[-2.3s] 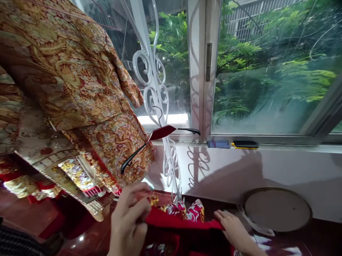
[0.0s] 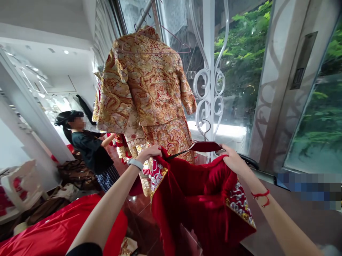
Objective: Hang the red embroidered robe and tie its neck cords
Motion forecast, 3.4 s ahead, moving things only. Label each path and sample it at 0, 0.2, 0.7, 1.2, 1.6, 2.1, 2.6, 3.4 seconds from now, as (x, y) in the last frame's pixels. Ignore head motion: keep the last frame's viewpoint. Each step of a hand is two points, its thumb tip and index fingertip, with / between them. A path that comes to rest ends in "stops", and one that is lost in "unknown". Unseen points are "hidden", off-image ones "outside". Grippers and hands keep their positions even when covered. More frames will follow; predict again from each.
red embroidered robe: (198, 206) (204, 210) (211, 215) (212, 217) (224, 216) (232, 218) (209, 214) (203, 205)
red and black clothes hanger: (205, 147) (205, 147) (209, 149) (204, 147) (208, 147) (212, 147) (206, 146) (204, 146)
left hand: (159, 159)/(159, 155) (168, 160)/(170, 157) (186, 164)/(186, 159) (179, 158)/(183, 151) (183, 158)/(187, 150) (186, 160)/(190, 152) (186, 160)/(189, 153) (180, 155)/(182, 150)
right hand: (224, 161)/(213, 148) (226, 168)/(219, 155) (226, 168)/(222, 155) (265, 180)/(259, 151) (295, 163)/(283, 144) (271, 134)/(255, 120) (239, 162)/(235, 142) (255, 172)/(252, 167)

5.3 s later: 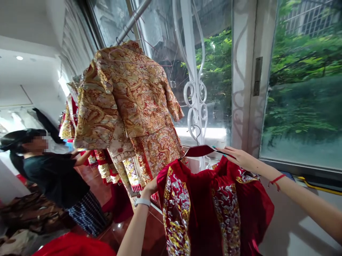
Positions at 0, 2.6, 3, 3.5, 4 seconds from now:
red embroidered robe: (208, 210) (208, 216) (204, 214) (201, 210) (202, 212)
left hand: (165, 171)/(166, 171) outside outside (207, 245)/(215, 247) (207, 232)/(214, 233)
right hand: (225, 155)/(215, 148) (201, 253)/(201, 248) (207, 251)/(207, 240) (210, 227)/(220, 231) (207, 221)/(215, 224)

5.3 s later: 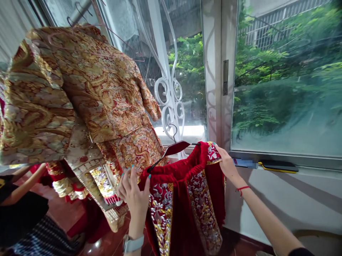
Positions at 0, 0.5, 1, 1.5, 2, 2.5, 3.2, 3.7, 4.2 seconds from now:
red embroidered robe: (184, 203) (190, 199) (186, 203) (182, 209) (186, 207) (187, 209) (188, 209) (188, 206) (183, 207)
left hand: (149, 176)/(137, 167) (147, 176)/(148, 173) (145, 174)/(147, 171) (144, 166)/(141, 167) (135, 184)/(133, 172) (135, 193)/(132, 176) (168, 180)/(169, 170) (170, 185)/(172, 176) (176, 190)/(181, 186)
right hand: (219, 157)/(213, 144) (216, 149)/(207, 143) (198, 144)/(193, 145) (199, 150)/(191, 145) (205, 153)/(198, 145) (210, 154)/(205, 147) (206, 143)/(209, 150) (211, 149)/(208, 146) (190, 185)/(188, 179)

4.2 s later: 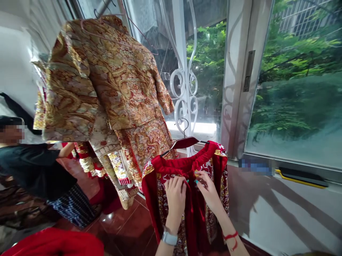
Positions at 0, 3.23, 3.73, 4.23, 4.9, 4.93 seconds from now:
right hand: (196, 180)/(195, 174) (216, 139)/(212, 144) (225, 151)/(220, 145) (192, 176)/(192, 181) (191, 180)/(193, 188) (191, 180)/(192, 188)

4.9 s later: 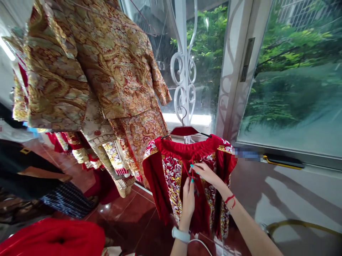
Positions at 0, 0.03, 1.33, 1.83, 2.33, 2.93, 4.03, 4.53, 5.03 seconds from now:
red embroidered robe: (190, 186) (189, 186) (186, 194) (189, 189) (187, 191) (185, 194) (189, 189) stops
right hand: (189, 167)/(190, 174) (188, 167)/(189, 174) (178, 152)/(181, 150) (175, 145)/(177, 144) (173, 154)/(177, 153) (187, 157)/(182, 165) (182, 172)/(172, 168) (183, 164)/(179, 169) (195, 159)/(188, 159)

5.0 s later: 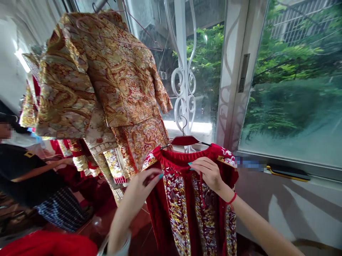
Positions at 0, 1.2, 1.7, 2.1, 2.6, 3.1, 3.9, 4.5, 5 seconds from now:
red embroidered robe: (191, 203) (182, 190) (182, 189) (184, 189) (184, 192) (187, 199) (189, 205) (188, 201) (184, 199)
left hand: (162, 177)/(165, 176) (184, 175)/(182, 169) (183, 176)/(183, 173) (196, 187)/(194, 180) (184, 186)/(186, 183) (184, 163)/(182, 166) (164, 173)/(162, 176) (163, 172)/(160, 174) (183, 177)/(178, 188)
right hand: (196, 168)/(189, 169) (193, 172)/(188, 170) (188, 166)/(187, 169) (195, 177)/(199, 183) (191, 173)/(194, 173) (187, 166)/(186, 167) (205, 172)/(210, 179) (219, 172)/(218, 179) (193, 166)/(193, 171)

